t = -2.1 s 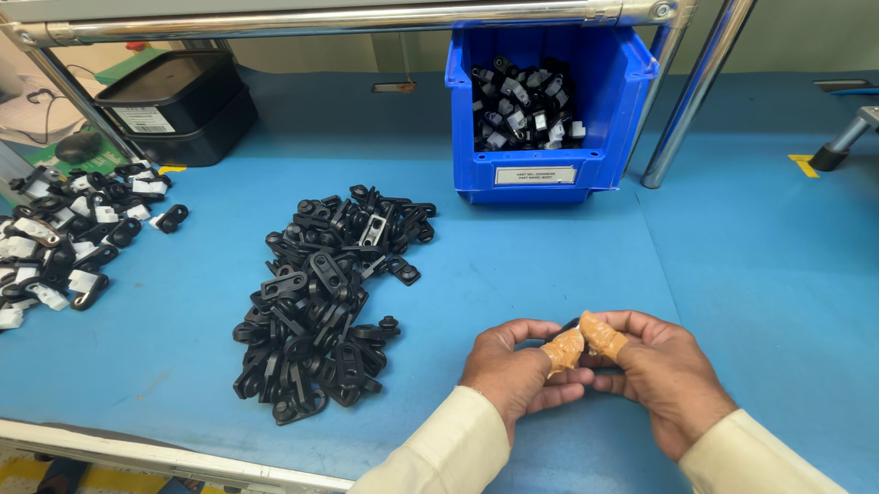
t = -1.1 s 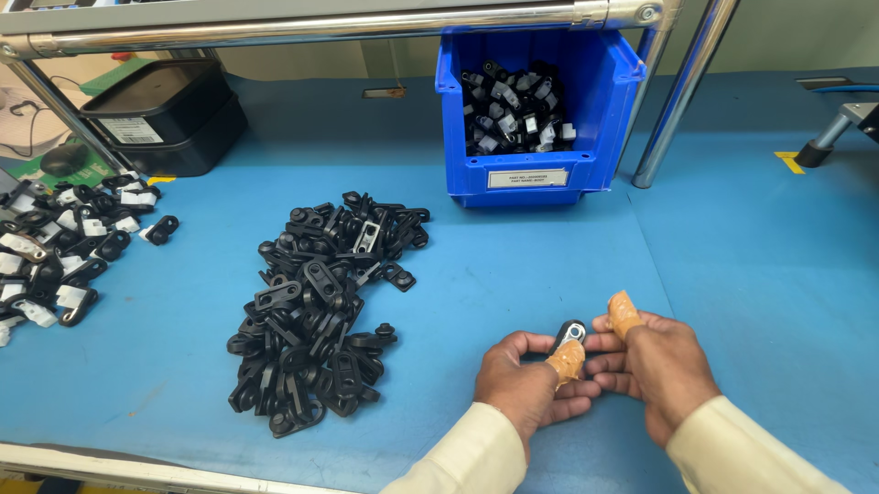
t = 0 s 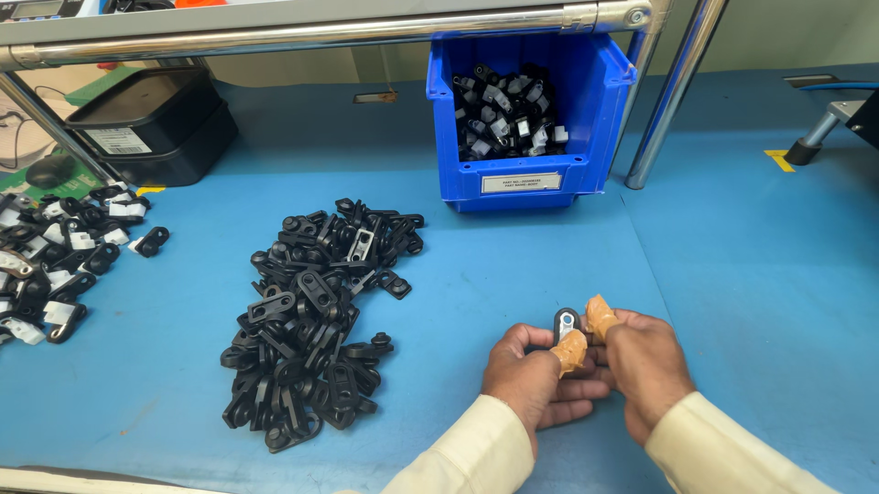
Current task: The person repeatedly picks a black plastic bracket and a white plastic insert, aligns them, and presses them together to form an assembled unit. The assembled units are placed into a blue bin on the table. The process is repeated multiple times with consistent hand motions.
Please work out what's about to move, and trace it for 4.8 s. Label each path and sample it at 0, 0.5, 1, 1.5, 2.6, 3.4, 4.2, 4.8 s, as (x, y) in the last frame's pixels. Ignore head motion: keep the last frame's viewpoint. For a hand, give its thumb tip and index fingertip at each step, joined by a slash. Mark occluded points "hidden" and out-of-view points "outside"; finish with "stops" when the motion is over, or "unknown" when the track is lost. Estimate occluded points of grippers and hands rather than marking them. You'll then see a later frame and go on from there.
black plastic bracket: (393, 284) (393, 284) (393, 284) (393, 284) (393, 284) (413, 278) (476, 339) (543, 403)
left hand: (564, 356)/(565, 344) (548, 342)/(552, 337) (558, 330)/(559, 332) (586, 359)/(551, 308) (520, 375)/(516, 343) (313, 372)/(321, 336) (526, 381)/(545, 349) (541, 397)/(539, 386)
right hand: (606, 336)/(580, 322) (594, 328)/(579, 324) (590, 340)/(573, 331) (607, 325)/(587, 320) (562, 349)/(558, 325) (428, 290)/(421, 266) (547, 367)/(547, 356) outside/(693, 77)

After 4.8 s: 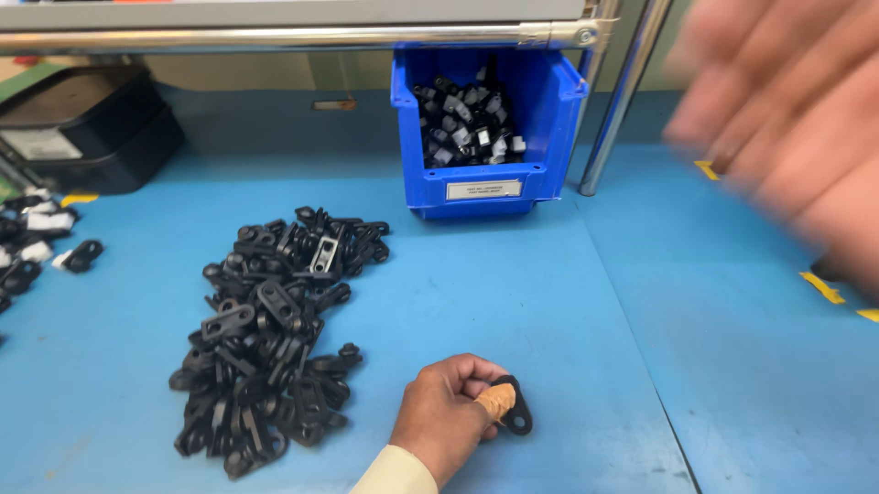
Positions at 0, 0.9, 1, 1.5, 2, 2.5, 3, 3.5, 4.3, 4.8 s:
black plastic bracket: (512, 405) (537, 417) (537, 417) (535, 424) (534, 420) (536, 415) (518, 400) (514, 400) stops
left hand: (509, 399)/(507, 389) (537, 410)/(538, 396) (537, 411)/(539, 396) (535, 416)/(542, 400) (544, 408)/(545, 398) (538, 402)/(539, 395) (511, 388)/(512, 383) (494, 391)/(501, 386) (484, 396)/(490, 377) (490, 393)/(492, 382)

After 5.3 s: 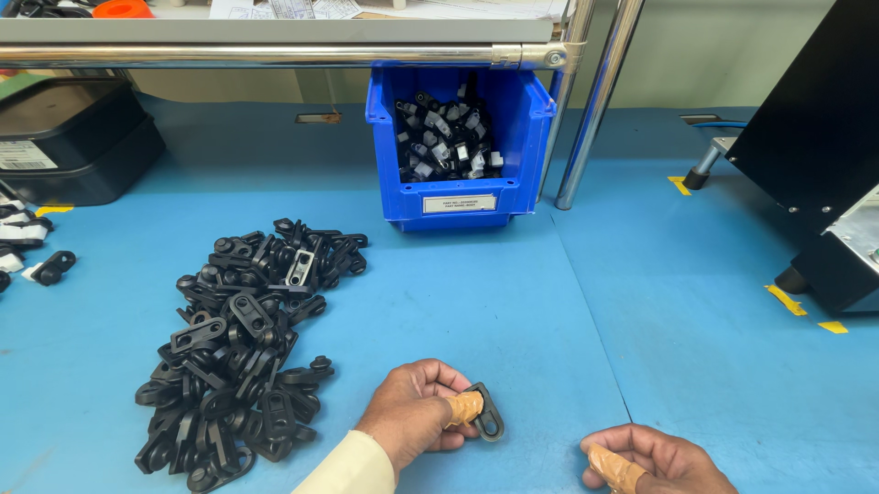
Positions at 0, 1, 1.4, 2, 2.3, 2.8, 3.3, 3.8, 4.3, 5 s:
black plastic bracket: (485, 412) (482, 411) (482, 411) (480, 412) (476, 414) (468, 414) (472, 383) (490, 382) (504, 383) (502, 385)
left hand: (466, 405)/(468, 395) (467, 404)/(466, 393) (468, 403)/(465, 393) (465, 404)/(462, 394) (457, 406)/(457, 395) (450, 404)/(447, 394) (457, 378)/(455, 367) (472, 378)/(473, 362) (476, 382)/(481, 363) (486, 377)/(480, 369)
right hand: (637, 483)/(600, 444) (623, 471)/(596, 443) (625, 475)/(593, 442) (598, 456)/(589, 447) (596, 458)/(584, 446) (798, 381)/(789, 383) (728, 421)/(716, 411) (672, 464)/(653, 432) (695, 432)/(695, 419) (672, 361)/(646, 337)

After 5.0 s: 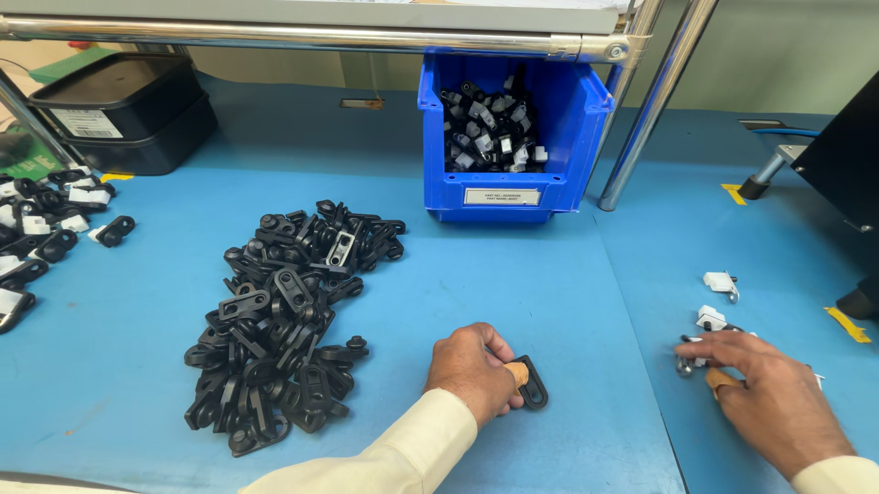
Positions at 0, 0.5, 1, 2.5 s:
white plastic insert with metal tab: (695, 357) (689, 358) (580, 352) (546, 371)
left hand: (512, 373)/(507, 365) (516, 374)/(507, 368) (518, 375)/(507, 368) (517, 361)/(524, 375)
right hand: (709, 377)/(682, 349) (688, 367)/(712, 340) (583, 371)/(580, 330) (557, 382)/(545, 349)

